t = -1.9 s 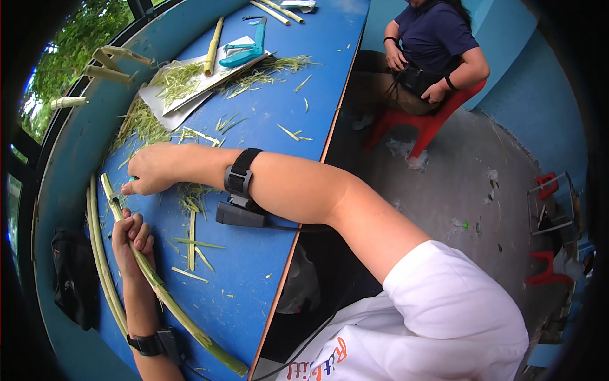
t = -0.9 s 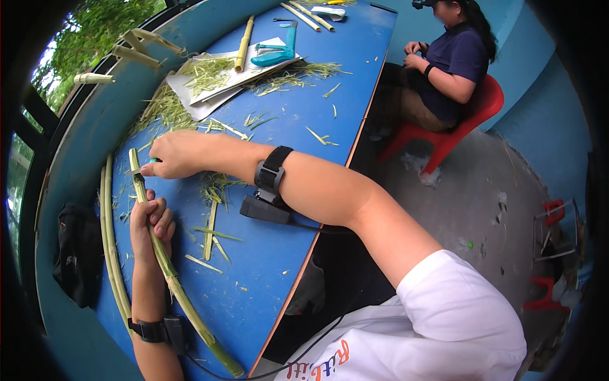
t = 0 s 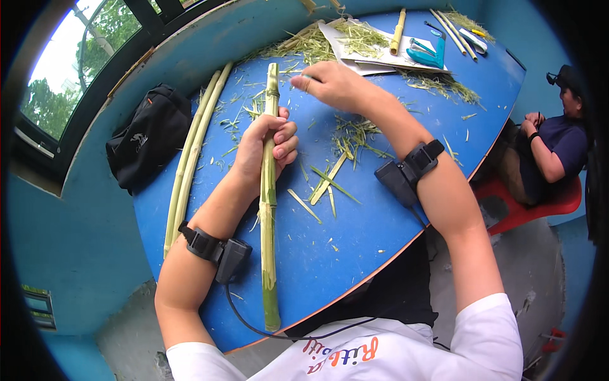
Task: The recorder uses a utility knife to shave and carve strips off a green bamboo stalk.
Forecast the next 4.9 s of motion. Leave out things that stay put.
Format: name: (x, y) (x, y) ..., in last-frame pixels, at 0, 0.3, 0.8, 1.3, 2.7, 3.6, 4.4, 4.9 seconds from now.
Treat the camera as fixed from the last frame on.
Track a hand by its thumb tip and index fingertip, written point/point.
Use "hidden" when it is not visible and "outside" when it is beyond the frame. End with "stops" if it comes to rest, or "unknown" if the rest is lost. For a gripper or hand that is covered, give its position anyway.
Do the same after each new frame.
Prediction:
partly shaved green bamboo stalk: (267, 195) (271, 196) (264, 196) (267, 197) (261, 186) (271, 165) (282, 151) (282, 143)
teal and black utility knife: (306, 77) (306, 85) (308, 71) (303, 78) (290, 86) (284, 88) (309, 86) (313, 82)
left hand: (284, 119)/(286, 116) (292, 124)/(288, 121) (289, 127)/(289, 127) (295, 119)/(279, 131) (288, 127)/(284, 129) (261, 114)/(272, 110) (282, 108)/(293, 102) (286, 109)/(296, 106)
right hand: (295, 80)/(319, 88) (289, 90)/(312, 89) (297, 66)/(319, 78) (290, 84)/(310, 89) (280, 90)/(294, 92) (274, 96)/(294, 97) (295, 96)/(316, 99) (301, 100)/(323, 92)

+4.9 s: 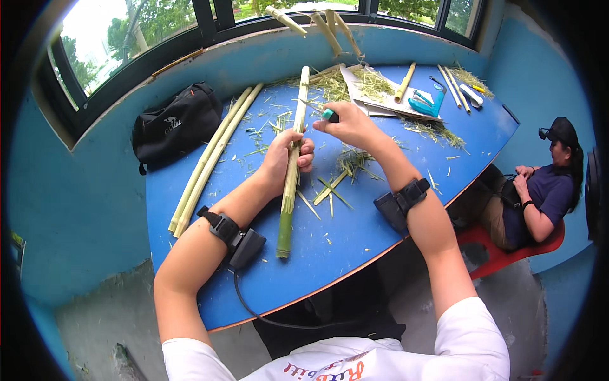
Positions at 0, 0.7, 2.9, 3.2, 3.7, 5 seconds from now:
partly shaved green bamboo stalk: (293, 160) (293, 163) (291, 153) (299, 149) (298, 147) (299, 121)
teal and black utility knife: (328, 114) (325, 128) (334, 111) (329, 116) (331, 113) (337, 104)
left hand: (303, 132)/(311, 131) (315, 144)/(312, 138) (292, 123)/(306, 122) (297, 127)/(307, 122) (306, 130)/(302, 120) (316, 131)/(308, 117)
right hand: (316, 127)/(335, 125) (321, 135)/(328, 133) (326, 116)/(340, 120) (318, 124)/(334, 128) (319, 120)/(332, 123) (323, 109)/(333, 114)

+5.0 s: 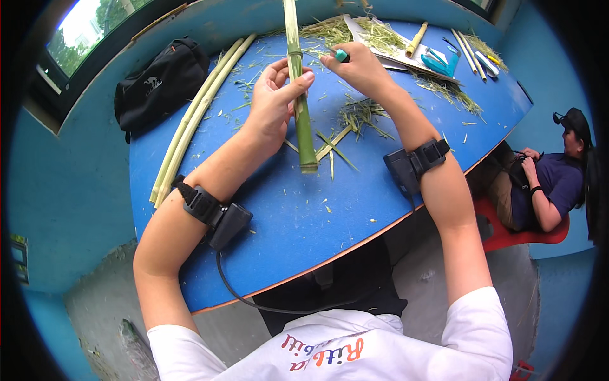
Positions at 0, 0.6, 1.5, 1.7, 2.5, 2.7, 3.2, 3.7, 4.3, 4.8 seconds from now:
partly shaved green bamboo stalk: (296, 71) (235, 73) (270, 81) (289, 101) (303, 137) (306, 142) (294, 137) (297, 133) (294, 142) (272, 145)
teal and black utility knife: (340, 55) (352, 49) (365, 36) (373, 34) (329, 71) (339, 61) (328, 72) (329, 57) (314, 80) (299, 77)
left hand: (315, 82)/(306, 68) (266, 55)/(272, 58) (292, 90)/(278, 89) (310, 83)/(309, 103) (326, 112)/(316, 119) (331, 122)/(320, 129) (314, 94)/(315, 109) (298, 88)/(308, 98) (293, 93)/(304, 103) (282, 97)/(289, 106)
right hand: (323, 60)/(335, 65) (347, 61)/(349, 54) (357, 48)/(354, 36) (361, 37)/(364, 23) (332, 81)/(338, 81) (345, 70)/(348, 69) (324, 87)/(338, 79) (318, 67)/(335, 72) (307, 83)/(336, 91) (294, 81)/(314, 83)

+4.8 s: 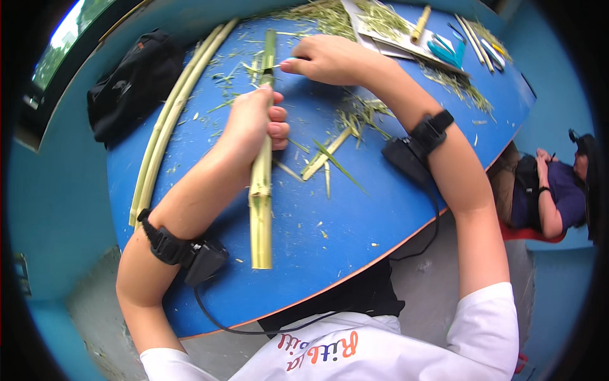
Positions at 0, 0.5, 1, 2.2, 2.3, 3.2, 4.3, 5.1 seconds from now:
partly shaved green bamboo stalk: (263, 145) (265, 147) (297, 146) (290, 141) (290, 142) (302, 154) (293, 150) (276, 137)
teal and black utility knife: (291, 64) (303, 65) (322, 49) (336, 67) (331, 54) (331, 49) (327, 58) (314, 40)
left hand: (273, 88)/(281, 98) (283, 93)/(295, 103) (306, 94)/(312, 106) (302, 94)/(307, 105) (305, 93)/(311, 105) (311, 98)/(316, 110) (302, 96)/(308, 108) (291, 97)/(294, 111)
right hand: (286, 69)/(309, 69) (294, 68)/(320, 69) (312, 56)/(339, 58) (327, 79)/(348, 70) (325, 77)/(343, 66) (339, 58)/(346, 55) (335, 66)/(342, 63) (310, 58)/(321, 58)

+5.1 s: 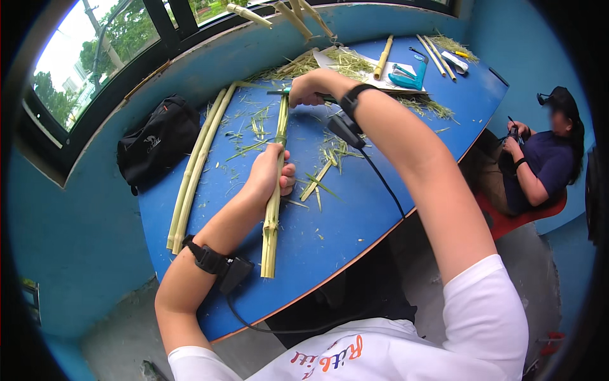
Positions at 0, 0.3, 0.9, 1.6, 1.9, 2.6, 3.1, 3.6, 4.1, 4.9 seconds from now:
partly shaved green bamboo stalk: (276, 179) (279, 180) (287, 176) (279, 182) (283, 190) (303, 201) (305, 203) (291, 192) (282, 186) (265, 170)
teal and black utility knife: (297, 93) (307, 88) (343, 80) (317, 91) (305, 113) (299, 103) (303, 102) (321, 86) (321, 105) (305, 108)
left hand: (283, 146)/(287, 157) (288, 142)/(294, 160) (301, 146)/(303, 167) (283, 137)/(296, 145) (287, 138)/(292, 150) (304, 143)/(300, 157) (304, 146)/(304, 160) (295, 136)/(293, 149) (280, 135)/(293, 138) (270, 138)/(271, 130)
right hand: (296, 110)/(305, 109) (297, 97)/(308, 93) (331, 53)/(328, 59) (305, 105)/(323, 103) (299, 124)/(315, 115) (307, 107)/(311, 103) (313, 106)/(316, 103) (297, 96)/(317, 97) (302, 75)/(315, 66) (285, 86)/(287, 108)

